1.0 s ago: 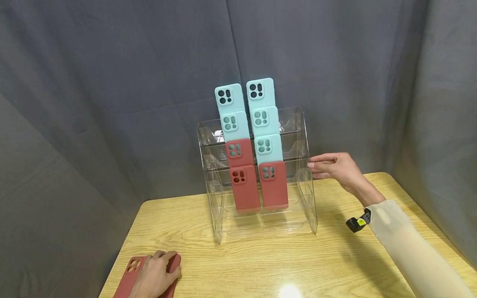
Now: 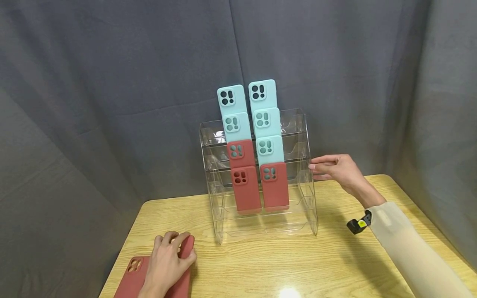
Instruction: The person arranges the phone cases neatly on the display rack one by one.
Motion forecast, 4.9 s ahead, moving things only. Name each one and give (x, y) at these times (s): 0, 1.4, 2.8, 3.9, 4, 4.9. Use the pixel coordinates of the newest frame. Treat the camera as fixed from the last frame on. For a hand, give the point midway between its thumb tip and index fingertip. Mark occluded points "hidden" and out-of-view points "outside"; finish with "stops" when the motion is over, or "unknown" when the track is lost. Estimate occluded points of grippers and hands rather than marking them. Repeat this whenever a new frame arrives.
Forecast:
red phone case: (178, 268) (238, 211) (252, 211) stops
left hand: (195, 237) (244, 186) (259, 192) (257, 193) (257, 193) (243, 197)

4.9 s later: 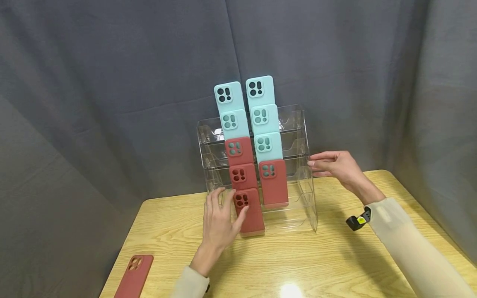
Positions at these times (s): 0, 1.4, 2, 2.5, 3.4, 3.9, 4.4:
red phone case: (133, 278) (133, 278) (136, 279) (140, 277) (168, 259) (194, 249) (225, 228)
left hand: (241, 195) (157, 246) (158, 253) (161, 251) (185, 226) (209, 218) (235, 200)

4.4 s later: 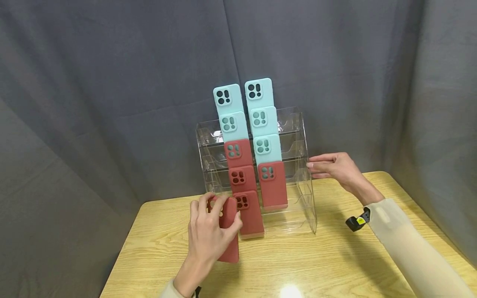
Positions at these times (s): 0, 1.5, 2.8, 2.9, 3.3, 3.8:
red phone case: (225, 230) (281, 205) (278, 208) stops
left hand: (234, 202) (288, 185) (282, 188) (282, 188) (284, 189) (229, 170)

